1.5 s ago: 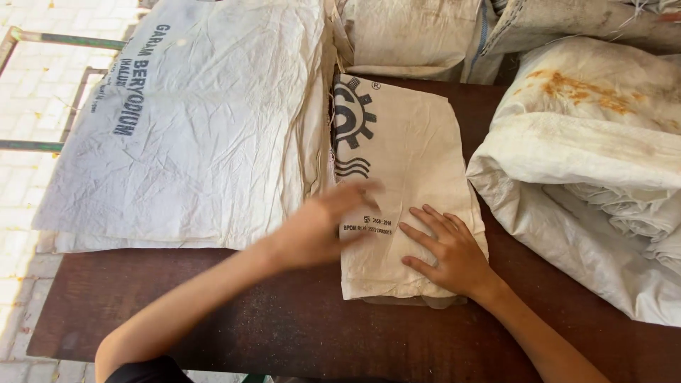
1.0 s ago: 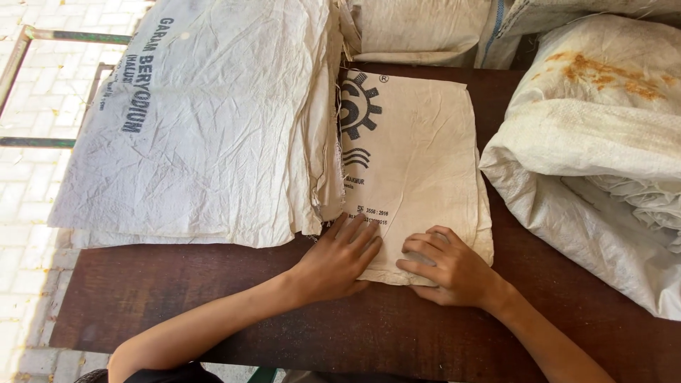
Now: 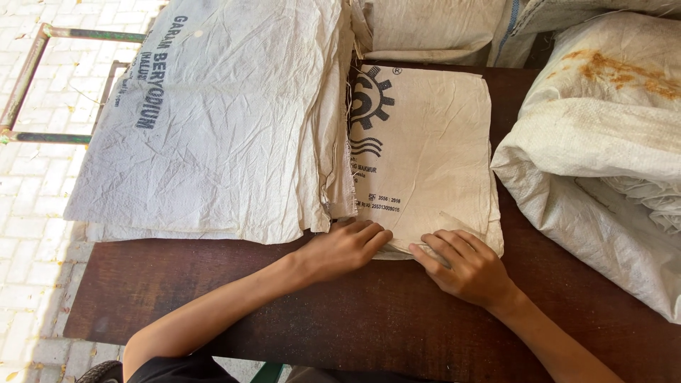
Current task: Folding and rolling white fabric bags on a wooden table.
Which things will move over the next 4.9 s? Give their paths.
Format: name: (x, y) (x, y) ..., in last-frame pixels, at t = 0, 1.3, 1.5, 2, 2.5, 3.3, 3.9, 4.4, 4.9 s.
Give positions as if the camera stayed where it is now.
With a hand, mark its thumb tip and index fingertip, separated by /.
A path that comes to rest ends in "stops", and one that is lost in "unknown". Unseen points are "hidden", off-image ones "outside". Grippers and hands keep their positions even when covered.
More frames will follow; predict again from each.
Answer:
left hand: (365, 244)/(389, 233) (370, 258)/(394, 242) (368, 259)/(395, 244) (364, 258)/(394, 243) (365, 257)/(394, 242) (364, 233)/(384, 225) (373, 258)/(396, 232) (358, 239)/(391, 229) (367, 243)/(393, 224)
right hand: (423, 258)/(415, 244) (441, 251)/(434, 240) (437, 258)/(432, 244) (442, 254)/(445, 252) (437, 259)/(445, 252) (426, 255)/(413, 244) (437, 249)/(426, 232) (445, 245)/(432, 232) (451, 242)/(441, 230)

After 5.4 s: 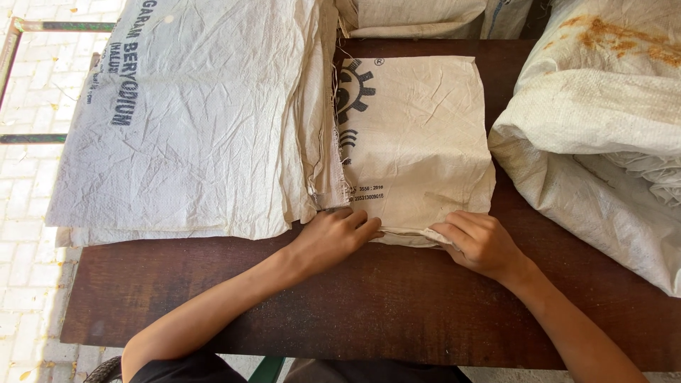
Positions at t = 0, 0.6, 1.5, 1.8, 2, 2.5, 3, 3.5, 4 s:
folded white sack with gear logo: (414, 152) (418, 160) (415, 156) (417, 155) (417, 157) (419, 160) (419, 168) (417, 166) (411, 166)
left hand: (359, 230)/(377, 223) (372, 247)/(401, 225) (365, 232)/(389, 217) (388, 251)/(384, 207) (387, 243)/(381, 209) (389, 241)/(381, 208) (389, 238)/(376, 214) (381, 236)/(395, 222) (379, 230)/(382, 210)
right hand: (436, 239)/(433, 227) (431, 238)/(430, 228) (414, 246)/(417, 216) (418, 229)/(431, 222) (419, 228)/(432, 225) (418, 227)/(430, 225) (421, 242)/(431, 218) (427, 222)/(436, 220) (408, 244)/(425, 210)

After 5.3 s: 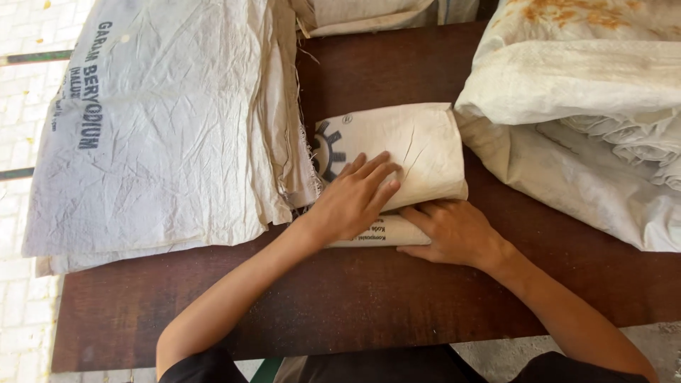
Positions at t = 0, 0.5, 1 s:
left hand: (397, 186)/(398, 167) (408, 190)/(397, 156) (378, 252)/(387, 202)
right hand: (402, 250)/(405, 210) (406, 258)/(407, 224) (401, 243)/(406, 211)

